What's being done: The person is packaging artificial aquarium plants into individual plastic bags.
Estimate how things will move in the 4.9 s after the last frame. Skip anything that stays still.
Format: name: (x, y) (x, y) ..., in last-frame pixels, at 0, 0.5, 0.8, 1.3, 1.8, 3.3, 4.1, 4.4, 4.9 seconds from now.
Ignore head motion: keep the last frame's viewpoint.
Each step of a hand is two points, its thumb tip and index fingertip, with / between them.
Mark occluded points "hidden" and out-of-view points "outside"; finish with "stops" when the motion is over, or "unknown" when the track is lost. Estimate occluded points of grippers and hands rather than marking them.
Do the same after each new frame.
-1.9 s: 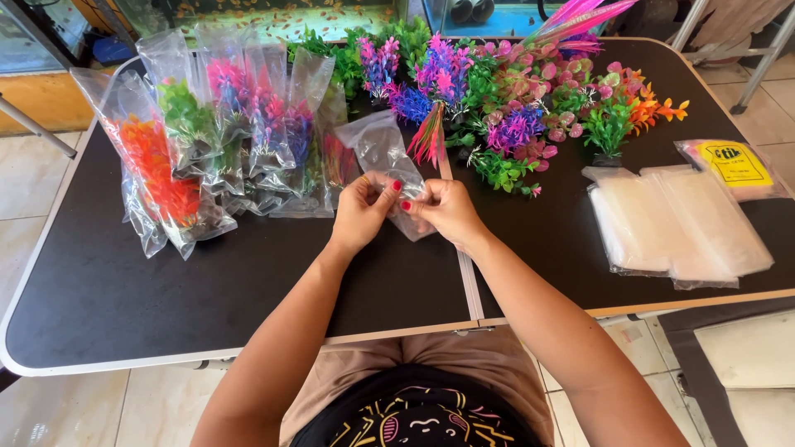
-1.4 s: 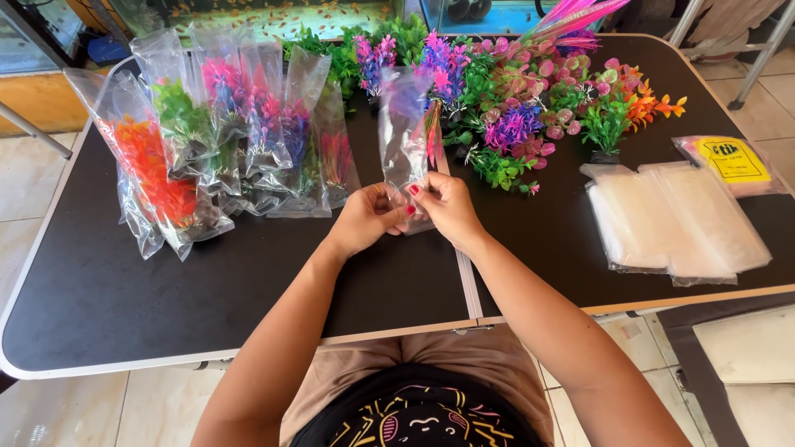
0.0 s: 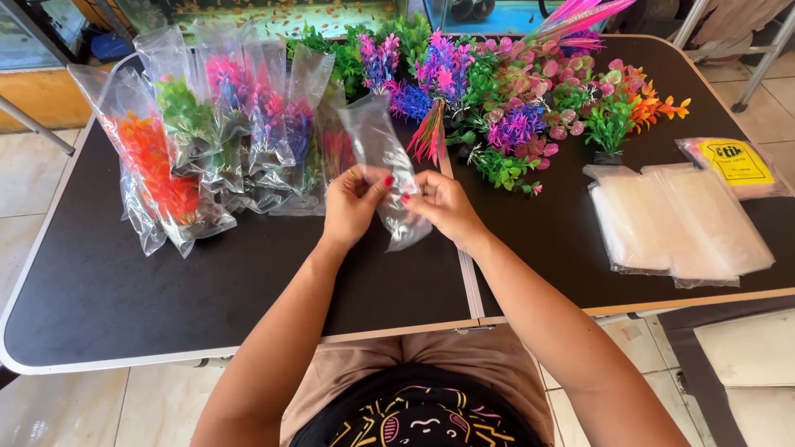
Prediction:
clear plastic bag: (386, 174) (407, 201) (415, 225) (397, 225) (403, 232) (407, 253) (419, 245) (409, 249) (391, 252)
green plastic plant with pink tip: (499, 168) (499, 168) (499, 168) (499, 168) (501, 153) (440, 156) (479, 151) (476, 151) (471, 152)
left hand: (392, 177)/(389, 178) (395, 179)/(391, 179) (397, 176)/(390, 173) (379, 164)/(383, 173) (393, 173)/(392, 178) (423, 199)/(417, 196) (408, 183)/(405, 191) (411, 185)/(404, 198) (413, 192)/(397, 208)
right hand: (401, 201)/(402, 192) (400, 198)/(407, 209) (401, 204)/(406, 208) (489, 159)/(502, 144) (516, 149)/(517, 139) (420, 171)/(419, 165) (459, 151)/(456, 155) (451, 160)/(454, 152) (449, 167)/(453, 148)

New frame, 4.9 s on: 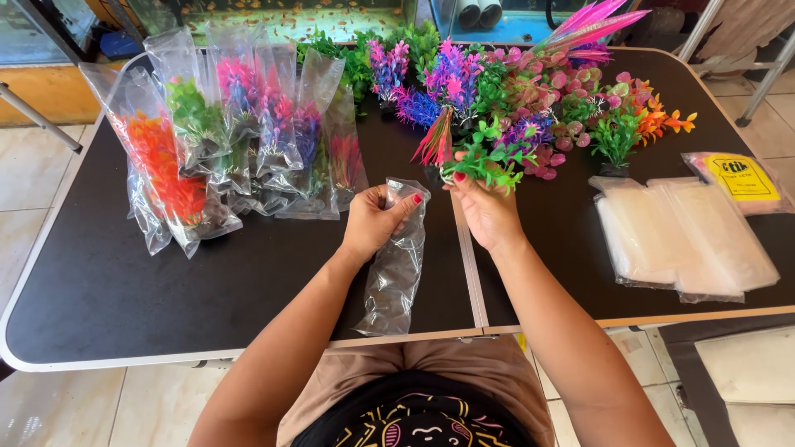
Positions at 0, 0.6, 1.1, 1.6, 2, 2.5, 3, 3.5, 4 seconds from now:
clear plastic bag: (396, 258) (398, 259) (391, 261) (391, 266) (391, 267) (402, 267) (420, 269) (436, 267) (442, 269)
green plastic plant with pink tip: (484, 163) (474, 171) (468, 170) (452, 178) (444, 173) (415, 166) (407, 164) (406, 159) (412, 166)
left hand: (421, 199)/(404, 214) (428, 208)/(410, 214) (422, 200)/(413, 205) (426, 205)/(421, 195) (433, 206)/(425, 191) (414, 189)/(401, 188) (413, 190)/(400, 200) (418, 197)/(408, 194) (412, 195)/(409, 203)
right hand: (458, 175)/(462, 156) (445, 176)/(453, 160) (440, 180)/(450, 155) (429, 189)/(434, 172) (422, 188)/(429, 173) (409, 211)/(423, 172) (414, 198)/(413, 194) (428, 181)/(431, 190) (426, 184)/(432, 191)

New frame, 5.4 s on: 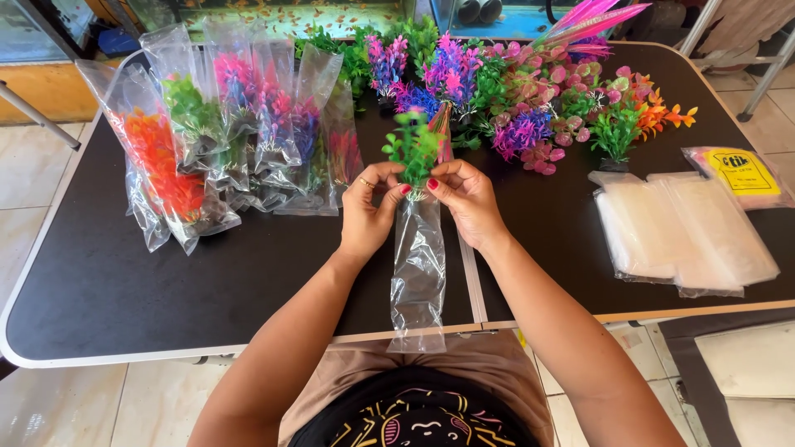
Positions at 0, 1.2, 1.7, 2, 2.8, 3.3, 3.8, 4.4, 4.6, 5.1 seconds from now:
clear plastic bag: (419, 271) (405, 271) (447, 268) (460, 266) (441, 274) (405, 261) (419, 269) (414, 262) (419, 262) (403, 261)
green plastic plant with pink tip: (414, 154) (410, 170) (417, 174) (420, 174) (423, 175) (424, 167) (423, 174) (415, 168) (412, 172) (410, 176)
left hand: (410, 182)/(401, 169) (400, 181)/(396, 185) (418, 194)/(409, 193) (418, 199)/(411, 194) (416, 196)/(410, 194) (408, 184)/(405, 184) (418, 191)/(410, 185) (414, 187)/(410, 178) (408, 183)/(403, 185) (402, 184)/(398, 188)

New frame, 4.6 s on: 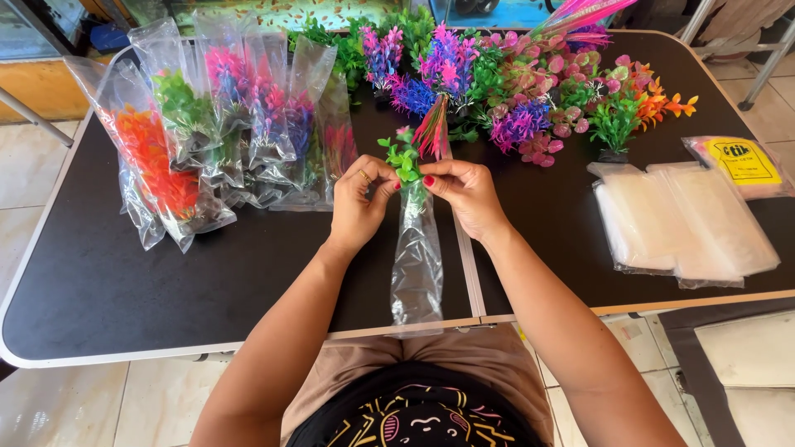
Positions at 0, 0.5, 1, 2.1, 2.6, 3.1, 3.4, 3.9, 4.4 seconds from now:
clear plastic bag: (416, 258) (399, 257) (407, 260) (481, 249) (459, 254) (401, 256) (450, 265) (442, 262) (398, 251)
green plastic plant with pink tip: (407, 166) (406, 170) (405, 169) (416, 177) (421, 166) (412, 163) (422, 175) (415, 172) (415, 172)
left hand: (403, 178)/(399, 180) (398, 179)/(393, 183) (390, 171)/(390, 188) (406, 184)/(403, 186) (418, 193)/(412, 183) (396, 174)/(393, 175) (410, 190)/(405, 190) (416, 192)/(399, 185) (409, 180)/(404, 176)
right hand: (420, 177)/(419, 168) (420, 181)/(421, 172) (414, 184)/(420, 183) (437, 164)/(440, 170) (439, 160)/(441, 167) (431, 168)/(434, 172) stops

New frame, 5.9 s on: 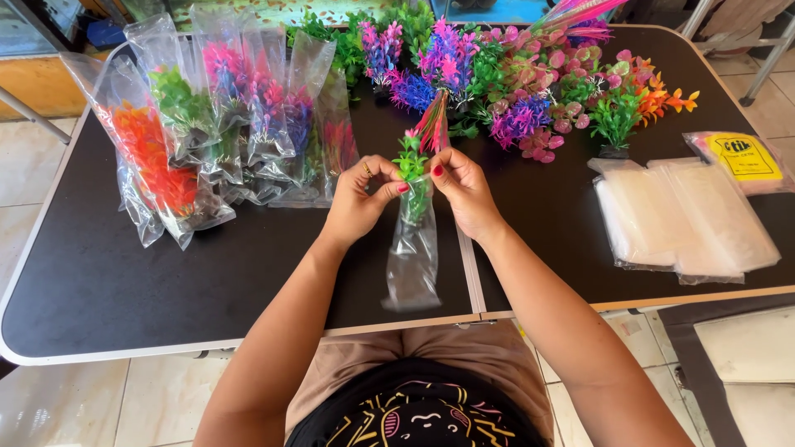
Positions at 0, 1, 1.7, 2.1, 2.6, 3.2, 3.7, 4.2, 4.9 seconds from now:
clear plastic bag: (414, 245) (411, 257) (396, 235) (412, 228) (392, 234) (406, 244) (397, 244) (398, 241) (441, 245)
green plastic plant with pink tip: (414, 179) (421, 199) (407, 181) (411, 173) (405, 179) (414, 186) (409, 184) (411, 192) (433, 208)
left hand: (411, 186)/(402, 181) (413, 182)/(408, 183) (402, 179)/(398, 182) (402, 179)/(397, 174) (399, 183)/(395, 181) (405, 186)/(400, 184) (408, 185)/(401, 170) (407, 178)/(405, 175) (417, 199)/(418, 199)
right hand: (428, 163)/(431, 172) (437, 161)/(438, 173) (408, 194)/(415, 155) (417, 189)/(420, 149) (412, 198)/(415, 156) (427, 189)/(433, 161) (420, 181)/(425, 163) (427, 169)/(429, 149) (436, 163)/(446, 151)

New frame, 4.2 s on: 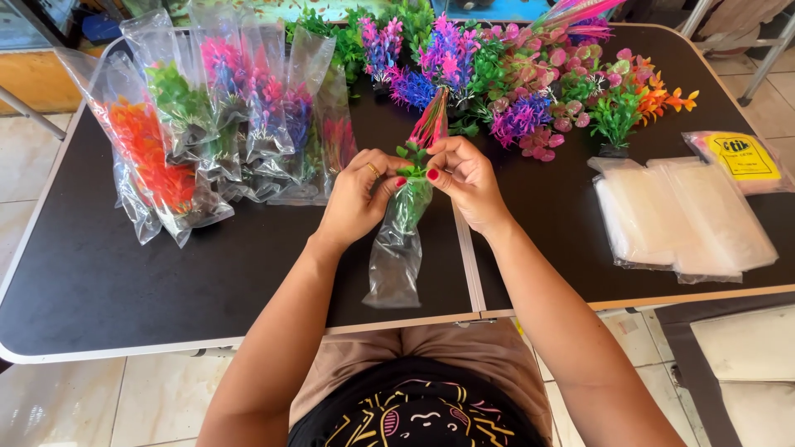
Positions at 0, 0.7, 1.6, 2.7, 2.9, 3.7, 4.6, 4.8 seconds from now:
clear plastic bag: (397, 241) (441, 245) (381, 243) (403, 214) (407, 215) (419, 223) (415, 203) (427, 199)
green plastic plant with pink tip: (411, 191) (433, 207) (403, 210) (419, 189) (424, 191) (434, 204) (420, 186) (433, 188)
left hand: (407, 177)/(405, 174) (417, 199)/(418, 198) (406, 177)/(407, 180) (418, 226)/(411, 216) (415, 236)/(414, 225) (426, 234)/(418, 241) (417, 221)/(409, 213) (418, 241)/(409, 230)
right hand: (427, 169)/(429, 148) (436, 162)/(446, 150) (415, 182)/(410, 170) (449, 143)/(447, 147) (465, 134)/(460, 142) (474, 132)/(475, 128) (432, 153)/(433, 146) (458, 143)/(456, 144)

